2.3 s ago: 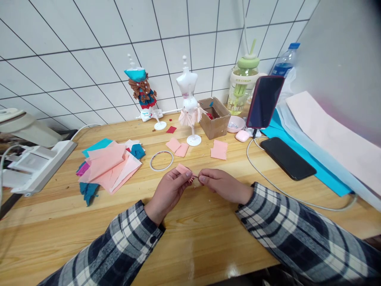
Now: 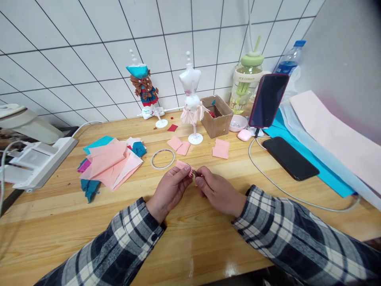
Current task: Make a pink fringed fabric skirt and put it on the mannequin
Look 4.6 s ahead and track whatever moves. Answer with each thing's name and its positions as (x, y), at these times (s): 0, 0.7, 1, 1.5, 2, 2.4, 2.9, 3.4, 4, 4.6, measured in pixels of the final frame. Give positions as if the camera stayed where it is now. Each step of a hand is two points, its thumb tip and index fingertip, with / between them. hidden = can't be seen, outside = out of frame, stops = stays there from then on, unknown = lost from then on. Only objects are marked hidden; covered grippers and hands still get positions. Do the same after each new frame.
pink fringed fabric strip: (184, 167) (185, 167) (184, 167) (180, 167) (180, 168) (186, 172) (190, 178) (186, 172) (170, 162) (168, 160)
black thread snips: (196, 172) (197, 173) (197, 173) (206, 174) (193, 174) (197, 182) (199, 186) (198, 188) (217, 160) (228, 162)
left hand: (191, 167)/(192, 170) (191, 168)/(192, 171) (191, 168)/(192, 172) (187, 166)/(187, 169) (189, 171)/(186, 176) (195, 178)/(191, 183) (200, 187)/(196, 190) (195, 177)/(191, 181) (180, 164)/(179, 168) (177, 162)/(176, 166)
right hand: (196, 179)/(198, 183) (197, 178)/(198, 183) (197, 178)/(199, 183) (200, 180)/(201, 177) (201, 172)/(201, 180) (200, 174)/(211, 191) (201, 180)/(212, 194) (201, 178)/(211, 192) (221, 170)/(216, 163) (193, 194)/(185, 181)

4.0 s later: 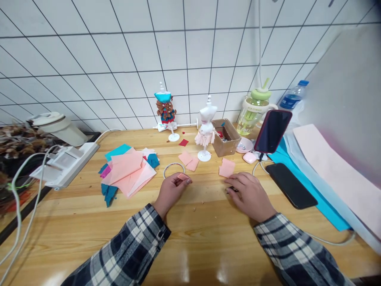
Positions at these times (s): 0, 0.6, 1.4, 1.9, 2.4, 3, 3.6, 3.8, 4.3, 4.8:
black thread snips: (227, 184) (237, 190) stops
right hand: (227, 189)/(223, 182) (201, 209)/(194, 195) (203, 209)/(200, 190) (204, 228)/(208, 198) (203, 212)/(190, 207) (206, 202)/(200, 206) (228, 129)/(227, 128) (226, 143)/(220, 135) (208, 208)/(200, 193) (206, 193)/(206, 194)

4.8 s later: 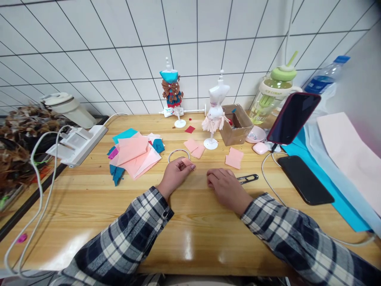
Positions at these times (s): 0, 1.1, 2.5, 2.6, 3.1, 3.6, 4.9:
pink fringed fabric strip: (186, 163) (205, 170) (212, 180) (207, 186) (206, 190) (213, 181) (212, 192)
left hand: (196, 166)/(192, 169) (201, 174)/(199, 178) (204, 186)/(204, 180) (197, 187)/(201, 183) (209, 193)/(202, 195) (204, 196)/(203, 190) (213, 203)/(207, 200)
right hand: (210, 180)/(209, 182) (212, 169)/(208, 171) (219, 173)/(217, 175) (219, 174)/(216, 176) (218, 176)/(215, 177) (228, 167)/(226, 167) (227, 171)/(224, 171)

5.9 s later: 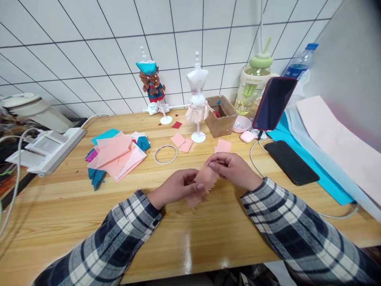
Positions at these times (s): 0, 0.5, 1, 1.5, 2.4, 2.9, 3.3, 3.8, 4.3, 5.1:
pink fringed fabric strip: (203, 183) (203, 185) (198, 185) (190, 177) (191, 179) (192, 180) (192, 179) (191, 178) (190, 172) (191, 171)
black thread snips: (225, 174) (225, 174) (225, 174) (230, 173) (206, 178) (205, 177) stops
left hand: (206, 188)/(207, 183) (204, 192)/(199, 195) (202, 195)/(198, 199) (197, 181)/(199, 178) (198, 181)/(199, 172) (198, 182)/(199, 169) (199, 182)/(199, 171) stops
right hand: (209, 165)/(207, 166) (210, 164)/(207, 165) (217, 154)/(214, 155) (233, 175)/(234, 172) (208, 173)/(212, 186) (206, 174)/(212, 187) (206, 175)/(214, 187) (206, 175)/(213, 187) stops

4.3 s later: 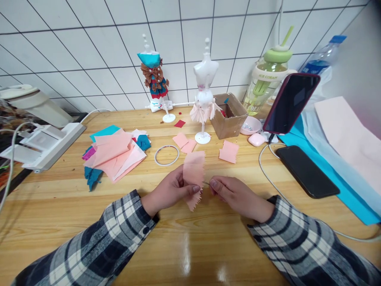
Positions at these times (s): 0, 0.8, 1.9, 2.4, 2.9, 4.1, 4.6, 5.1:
pink fringed fabric strip: (193, 177) (194, 176) (193, 174) (197, 176) (198, 171) (185, 174) (184, 175) (203, 190)
black thread snips: (207, 184) (207, 182) (209, 178) (221, 175) (220, 177) (226, 173) (223, 175) (229, 169)
left hand: (202, 189)/(200, 174) (203, 189)/(200, 175) (202, 188)/(199, 174) (204, 193)/(203, 178) (203, 183)/(203, 166) (194, 170)/(188, 151) (194, 171)/(188, 152) (202, 197)/(212, 176)
right hand: (210, 180)/(215, 196) (209, 179)/(215, 195) (214, 176)/(213, 188) (207, 184)/(208, 184) (206, 185)/(209, 186) (213, 176)/(212, 179) (210, 178)/(216, 185) (214, 175)/(212, 171)

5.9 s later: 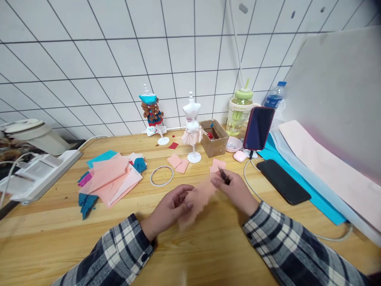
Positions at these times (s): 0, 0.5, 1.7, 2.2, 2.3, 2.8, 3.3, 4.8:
pink fringed fabric strip: (198, 200) (215, 169) stops
black thread snips: (224, 176) (240, 157) (223, 175) (211, 181) (216, 178) stops
folded pink fabric piece: (182, 166) (182, 166) (183, 169) (202, 189) (203, 188) (200, 184) (205, 188) (199, 186)
left hand: (193, 202)/(196, 191) (162, 184)/(161, 181) (183, 176)/(182, 178) (185, 192)/(197, 191) (188, 192)/(197, 186) (201, 187)/(200, 191) (207, 190)/(205, 187) (193, 182)/(195, 180)
right hand: (212, 180)/(217, 183) (231, 160)/(235, 153) (215, 175)/(212, 172) (205, 185)/(205, 187) (205, 185)/(208, 185) (205, 186)/(207, 183) (207, 182)/(210, 184) (206, 186)/(206, 185)

